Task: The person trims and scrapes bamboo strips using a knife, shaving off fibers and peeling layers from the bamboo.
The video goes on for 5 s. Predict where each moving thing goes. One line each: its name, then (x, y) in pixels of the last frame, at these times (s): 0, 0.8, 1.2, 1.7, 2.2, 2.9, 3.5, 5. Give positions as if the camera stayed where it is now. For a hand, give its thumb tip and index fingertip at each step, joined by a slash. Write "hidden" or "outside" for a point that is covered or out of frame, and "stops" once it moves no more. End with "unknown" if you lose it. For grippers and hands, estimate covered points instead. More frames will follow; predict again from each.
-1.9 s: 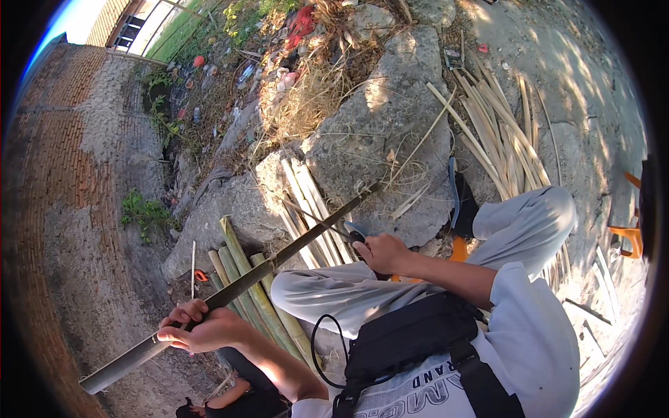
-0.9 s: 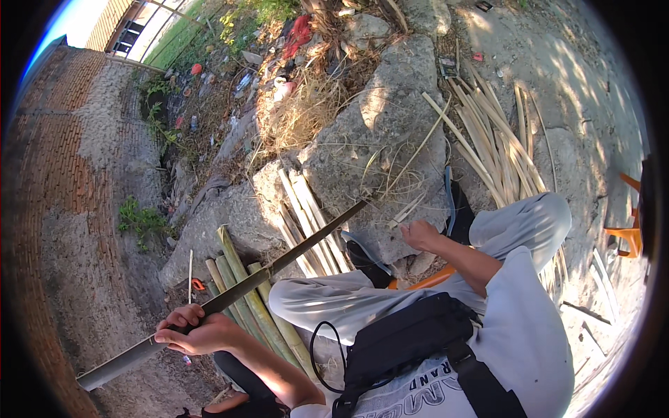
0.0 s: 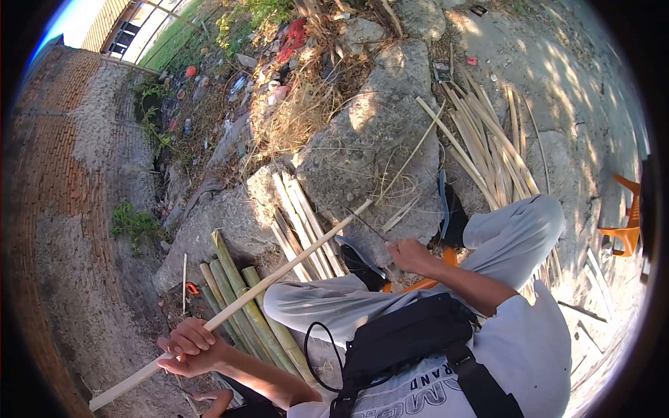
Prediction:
wide bamboo slat: (238, 303) (234, 299) (226, 278) (227, 285) (234, 286) (236, 288) (232, 282) (238, 290)
long knife: (374, 231) (380, 245) (359, 238) (377, 240) (381, 241) (368, 242) (353, 240) (361, 244)
left hand: (155, 360)/(177, 349) (145, 328)/(164, 337) (137, 295)/(150, 309) (140, 303)/(153, 317) (143, 308)/(157, 323) (142, 314)/(159, 332) (141, 302)/(155, 316) (146, 317)/(159, 331)
right hand: (389, 243)/(402, 253) (393, 250)/(404, 255) (384, 250)/(392, 257) (393, 249)/(403, 256) (389, 251)/(398, 258) (380, 255)/(390, 265) (374, 254)/(385, 261) (390, 252)/(402, 255)

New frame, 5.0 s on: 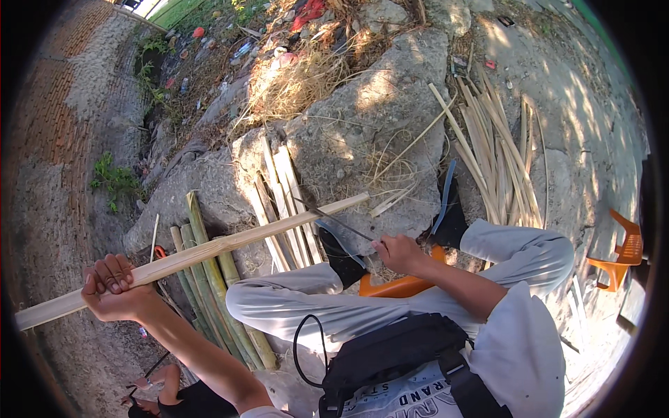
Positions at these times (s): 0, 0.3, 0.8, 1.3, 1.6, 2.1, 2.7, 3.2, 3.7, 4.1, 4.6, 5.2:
wide bamboo slat: (199, 254) (199, 253) (202, 265) (199, 284) (224, 310) (263, 317) (280, 313) (185, 253) (172, 203) (173, 234) (201, 334) (189, 316)
long knife: (347, 227) (368, 224) (378, 226) (395, 226) (387, 213) (387, 211) (388, 226) (398, 220) (394, 209) (394, 217) (389, 218) (389, 213)
left hand: (89, 269)/(102, 289) (87, 268)/(102, 289) (94, 290)/(111, 309) (102, 308)/(120, 324) (136, 350)/(153, 363) (181, 406)/(188, 400) (189, 399)/(202, 403) (97, 258)/(106, 274) (83, 182)/(86, 203) (84, 227)/(91, 249) (95, 382)/(115, 389) (87, 408)/(87, 388)
right hand: (378, 240)/(389, 246) (383, 233)/(395, 243) (394, 237)/(404, 246) (401, 230)/(410, 238) (400, 231)/(411, 239) (402, 224)/(410, 242) (395, 232)/(404, 244) (405, 226)/(418, 238) (402, 221)/(411, 232) (408, 231)/(420, 237) (404, 233)/(415, 237) (405, 224)/(415, 232)

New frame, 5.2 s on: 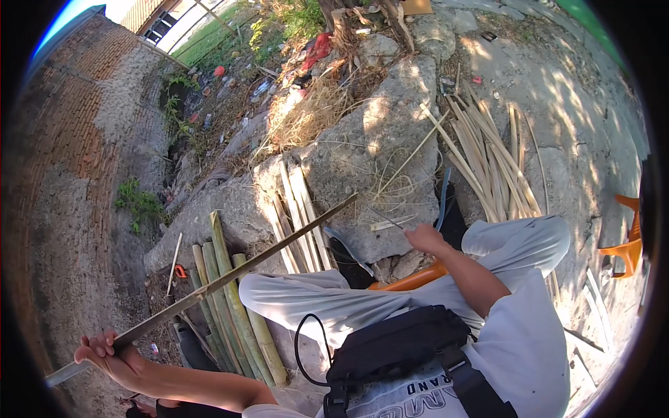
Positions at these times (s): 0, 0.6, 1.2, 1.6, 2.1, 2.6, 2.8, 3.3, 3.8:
wide bamboo slat: (204, 293) (205, 286) (194, 256) (196, 252) (188, 227) (192, 198) (199, 195) (204, 195) (199, 213)
long knife: (391, 222) (412, 208) (407, 193) (415, 209) (226, 198) (214, 169) (209, 166) (244, 160) (218, 178)
left hand: (78, 356)/(85, 339) (97, 323)/(105, 300) (111, 270)/(134, 252) (106, 260)/(127, 247) (89, 228)/(132, 226) (88, 169)/(142, 181) (94, 158)/(149, 171) (93, 167)/(153, 175) (90, 193)/(145, 193)
right hand: (406, 229)/(417, 238) (409, 213)/(421, 221) (413, 214)/(422, 221) (418, 217)/(424, 218) (267, 217)/(269, 207) (261, 201)/(279, 204) (249, 179)/(268, 181) (290, 185)/(305, 188) (266, 201)/(282, 200)

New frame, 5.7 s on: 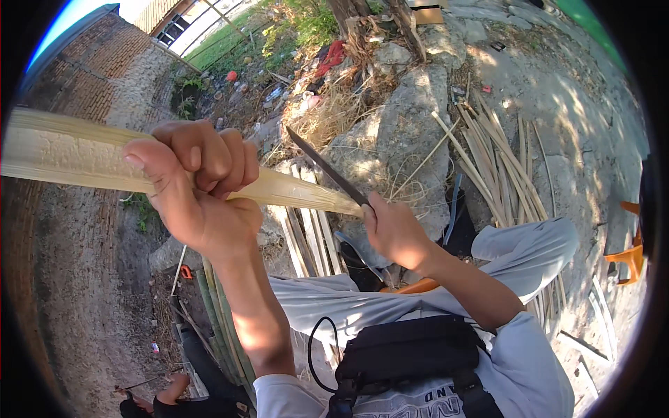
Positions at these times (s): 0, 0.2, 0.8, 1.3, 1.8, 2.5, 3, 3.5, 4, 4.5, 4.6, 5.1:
wide bamboo slat: (261, 186) (253, 188) (232, 191) (233, 207) (237, 213) (235, 215) (234, 229) (244, 238) (262, 242) (269, 222) (265, 225) (247, 215)
long knife: (337, 177) (334, 179) (306, 187) (317, 189) (323, 196) (348, 207) (362, 210) (366, 223) (371, 224) (339, 202) (363, 203) (362, 208)
left hand: (123, 149)/(194, 166) (119, 163)/(178, 182) (115, 176)/(161, 189) (109, 206)/(156, 216) (105, 209)/(149, 212) (100, 212)/(135, 218) (92, 241)/(131, 242) (87, 257)/(129, 264) (108, 272)/(142, 280) (96, 238)/(137, 244) (98, 246)/(140, 248) (100, 222)/(139, 224)
right hand: (364, 207)/(372, 208) (367, 206)/(375, 211) (340, 223)/(348, 220) (348, 227)/(354, 225) (354, 224)/(360, 222) (367, 232)/(371, 229) (384, 231)/(389, 230) (372, 233)/(378, 232) stops

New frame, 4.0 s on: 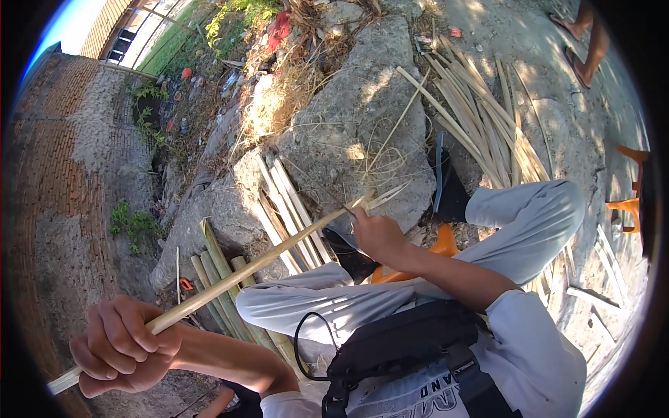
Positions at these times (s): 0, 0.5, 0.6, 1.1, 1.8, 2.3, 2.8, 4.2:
wide bamboo slat: (209, 294) (211, 268) (205, 276) (190, 261) (173, 261) (175, 270) (185, 261) (190, 243)
long knife: (348, 210) (307, 195) (336, 189) (335, 194) (320, 201) (346, 203) (327, 198) (357, 197)
left hand: (85, 377)/(113, 369) (64, 352)/(95, 341) (69, 359)/(98, 344) (64, 323)/(94, 307) (73, 295)/(103, 284) (71, 302)/(107, 308) (64, 290)/(98, 303) (65, 264)/(92, 282)
right hand: (355, 222)/(362, 218) (348, 227)/(355, 223) (359, 220)/(366, 218) (354, 219)/(362, 217) (348, 223)/(352, 217) (367, 217)/(369, 210) (356, 221)/(358, 215) (365, 209)/(370, 204)

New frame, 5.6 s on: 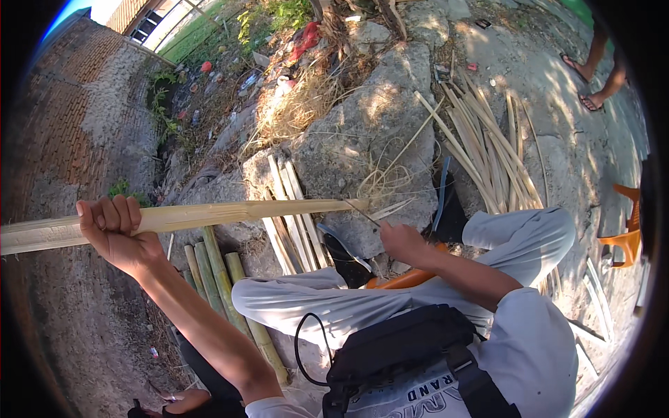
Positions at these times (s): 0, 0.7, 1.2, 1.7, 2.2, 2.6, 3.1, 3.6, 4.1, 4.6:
wide bamboo slat: (188, 216) (172, 216) (164, 230) (184, 231) (268, 124) (320, 154) (354, 168) stops
long knife: (365, 214) (384, 214) (367, 215) (391, 209) (402, 211) stops
thin bamboo strip: (539, 152) (539, 152) (539, 152) (539, 152) (539, 152) (541, 189) (571, 165) (462, 132) (148, 379) hidden
left hand: (81, 200)/(103, 229) (82, 193)/(105, 220) (82, 210)/(105, 233) (75, 225)/(100, 242) (187, 22)/(203, 32) (272, 66)/(283, 74) (347, 155)/(344, 151) (366, 141)/(342, 97) outside outside
right hand: (386, 232)/(390, 229) (397, 227)/(400, 223) (389, 236)/(390, 229) (407, 230)/(409, 222) (567, 177)/(569, 174) (554, 217)/(560, 220) (569, 186)/(568, 188) (541, 109)/(538, 97) (438, 126)/(428, 104) (472, 113)/(470, 102)

